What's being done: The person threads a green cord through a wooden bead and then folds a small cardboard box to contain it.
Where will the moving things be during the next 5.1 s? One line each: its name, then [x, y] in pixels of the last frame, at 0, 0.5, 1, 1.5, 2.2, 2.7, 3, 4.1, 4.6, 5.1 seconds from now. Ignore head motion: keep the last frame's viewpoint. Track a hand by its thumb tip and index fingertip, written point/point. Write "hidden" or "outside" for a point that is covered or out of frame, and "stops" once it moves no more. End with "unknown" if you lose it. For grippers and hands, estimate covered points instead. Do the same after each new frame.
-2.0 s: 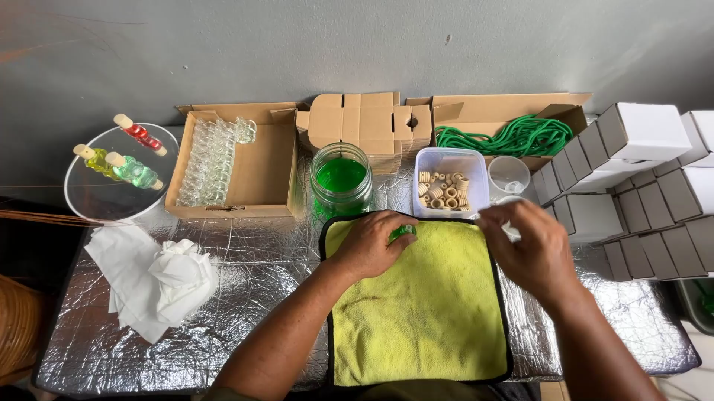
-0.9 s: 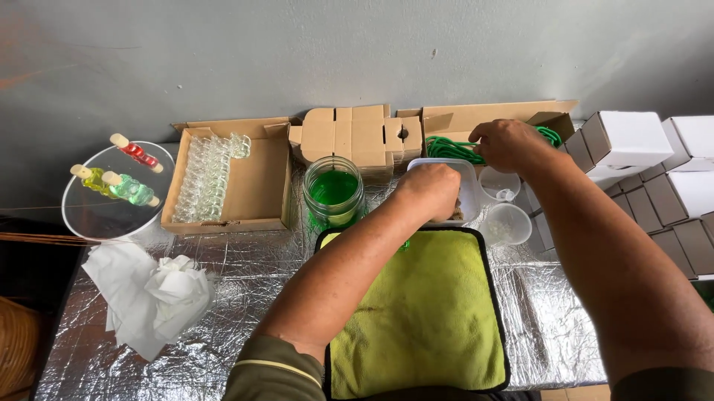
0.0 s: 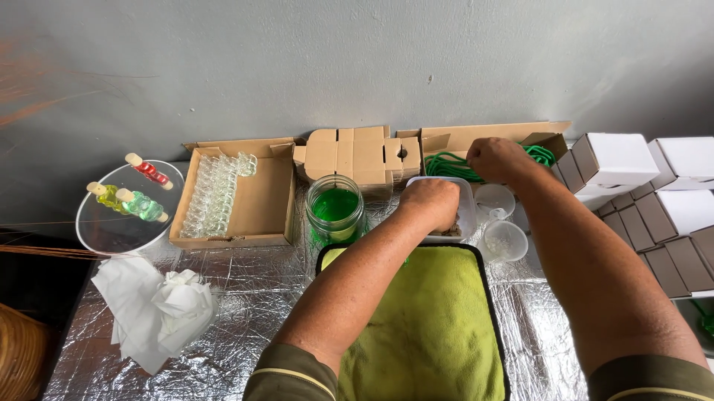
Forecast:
green cord: hidden [495, 76] [641, 69] [460, 289] [426, 261] [480, 298] [458, 258] [450, 282] [435, 270] [430, 275]
large ribbed wooden bead cap: hidden [457, 192] [447, 214] [423, 288] [340, 214] [415, 318] [424, 294] [427, 284] [425, 282] [418, 278]
left hand: [446, 209]/[447, 207] [454, 194]/[458, 188] [453, 228]/[442, 210] [427, 302]/[426, 275] [342, 220]/[336, 211] [417, 335]/[416, 320] [427, 312]/[423, 293] [432, 299]/[426, 280] [431, 295]/[424, 283] [423, 293]/[420, 271]
right hand: [471, 160]/[469, 161] [514, 93]/[510, 93] [673, 74]/[669, 65] [467, 263]/[463, 254] [529, 327]/[520, 332] [531, 289]/[528, 270] [505, 265]/[505, 255] [463, 294]/[462, 286] [438, 286]/[432, 269] [432, 279]/[424, 268]

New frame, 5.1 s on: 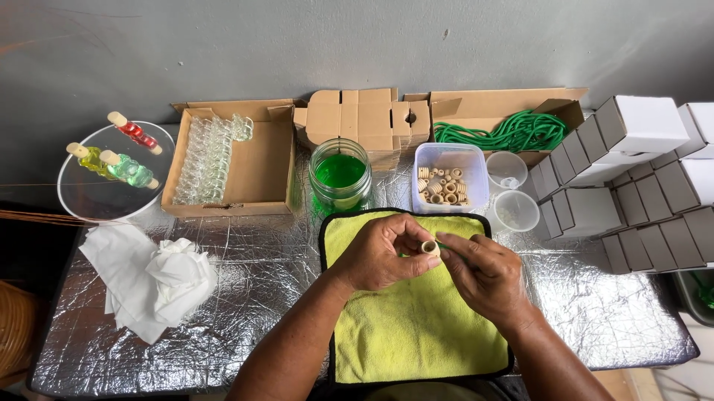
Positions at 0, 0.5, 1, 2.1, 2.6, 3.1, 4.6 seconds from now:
green cord: [443, 245] [458, 256] [468, 252] [466, 246] [465, 249] [465, 253] hidden
large ribbed wooden bead cap: [430, 248] [430, 234] [430, 231] [426, 230] [430, 234] [430, 235] [440, 235]
left hand: [436, 264]/[432, 241] [435, 251]/[431, 227] [434, 249]/[429, 222] [434, 245]/[424, 224] [438, 249]/[429, 227] [440, 249]/[429, 227] [425, 229]/[430, 231]
right hand: [444, 249]/[438, 238] [462, 239]/[460, 233] [456, 241]/[457, 242] [448, 234]/[449, 236] [441, 238]/[441, 233] [441, 239]/[438, 231] [446, 240]/[440, 224]

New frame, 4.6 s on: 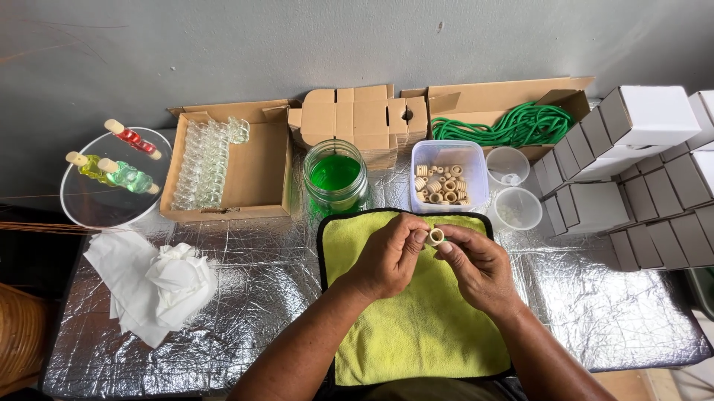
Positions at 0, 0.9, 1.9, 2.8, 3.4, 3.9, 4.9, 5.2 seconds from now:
green cord: hidden [450, 245] [458, 260] [443, 208] [431, 199] [450, 218] [429, 229] [427, 210]
large ribbed wooden bead cap: [436, 236] [437, 239] [440, 242] [489, 214] [514, 210] [515, 218] [417, 231] [407, 219]
left hand: [421, 231]/[426, 232] [423, 233]/[421, 237] [423, 231]/[422, 242] [361, 203]/[366, 213] [316, 187]/[326, 200] [354, 224]/[341, 240] [424, 243]/[419, 219] [414, 232]/[406, 214]
right hand: [443, 241]/[437, 225] [434, 249]/[431, 222] [431, 246]/[427, 219] [482, 224]/[482, 199] [508, 220]/[507, 194] [507, 235]/[507, 202] [433, 223]/[425, 209] [435, 215]/[425, 197]

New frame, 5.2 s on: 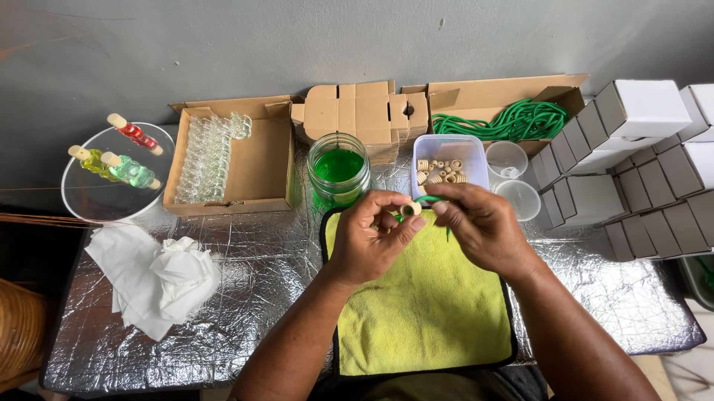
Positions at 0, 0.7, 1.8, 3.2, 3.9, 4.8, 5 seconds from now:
green cord: [430, 200] [418, 234] [451, 232] [454, 229] [432, 243] [432, 242] [448, 235]
large ribbed wooden bead cap: [411, 209] [390, 207] [423, 263] hidden hidden hidden hidden
left hand: [418, 222]/[409, 204] [397, 218]/[383, 201] [436, 234]/[432, 249] [438, 233]/[439, 229] [443, 242]/[435, 251] [445, 241]/[439, 239] [460, 259]/[437, 262]
right hand: [438, 205]/[427, 188] [401, 276]/[393, 275] [466, 257]/[453, 224] [476, 228]/[473, 217] [455, 244]/[450, 242] [449, 251]/[447, 249] [463, 244]/[458, 246]

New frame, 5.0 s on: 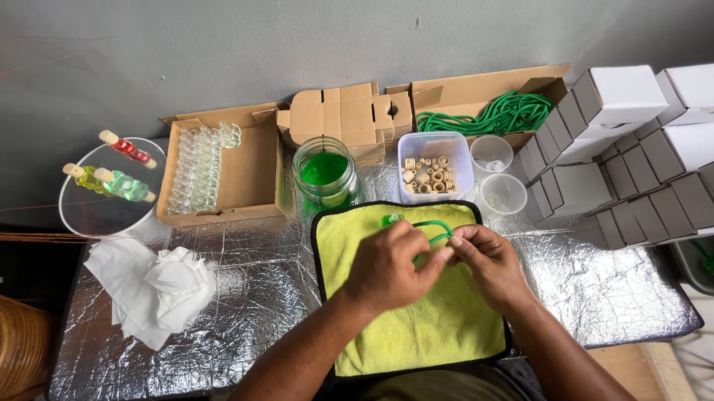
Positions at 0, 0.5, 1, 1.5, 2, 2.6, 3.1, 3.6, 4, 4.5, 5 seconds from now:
green cord: [435, 229] [434, 235] [442, 261] [431, 260] [423, 259] [416, 255] [407, 275] [405, 275] [405, 307] [448, 262] [447, 250]
large ribbed wooden bead cap: hidden [399, 241] [420, 222] [444, 201] [447, 186] [433, 180] [412, 176] [401, 176] [388, 266] [384, 265] [380, 265]
left hand: [445, 252]/[424, 257] [459, 253]/[464, 259] [446, 237]/[462, 247] [447, 215]/[460, 224] [442, 208]/[459, 217] [426, 196]/[444, 205] [411, 191]/[432, 196] [401, 190]/[411, 205] [396, 271]/[351, 289] [461, 271]/[457, 257] [447, 253]/[443, 259]
right hand: [452, 238]/[448, 240] [454, 263]/[440, 256] [441, 285]/[435, 291] [424, 299]/[427, 307] [414, 308]/[416, 311] [411, 310]/[412, 311] [413, 308]/[414, 311] [416, 309]/[418, 312] [447, 310]/[440, 298] [462, 274]/[448, 253] [452, 242]/[444, 235]

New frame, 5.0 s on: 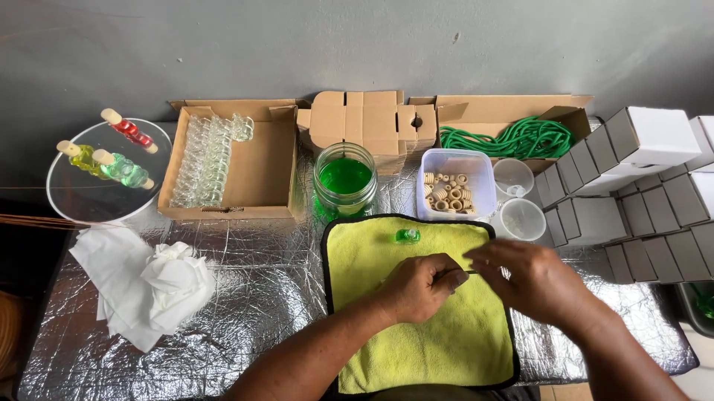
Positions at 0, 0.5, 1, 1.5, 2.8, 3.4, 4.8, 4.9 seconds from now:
green cord: [464, 273] [462, 285] [461, 285] [461, 276] [451, 249] [446, 251] [428, 295] [428, 295]
left hand: [465, 276]/[458, 281] [472, 291]/[465, 289] [472, 291]/[467, 289] [465, 275]/[462, 287] [448, 250]/[446, 260] [449, 247]/[446, 255] [455, 254]/[459, 262] [455, 254]/[458, 262]
right hand: [473, 267]/[464, 258] [442, 182]/[439, 175] [441, 175]/[444, 183] [436, 174]/[443, 176] [459, 251]/[457, 237] [457, 251]/[455, 238] [459, 254]/[449, 244] [457, 251]/[448, 244]

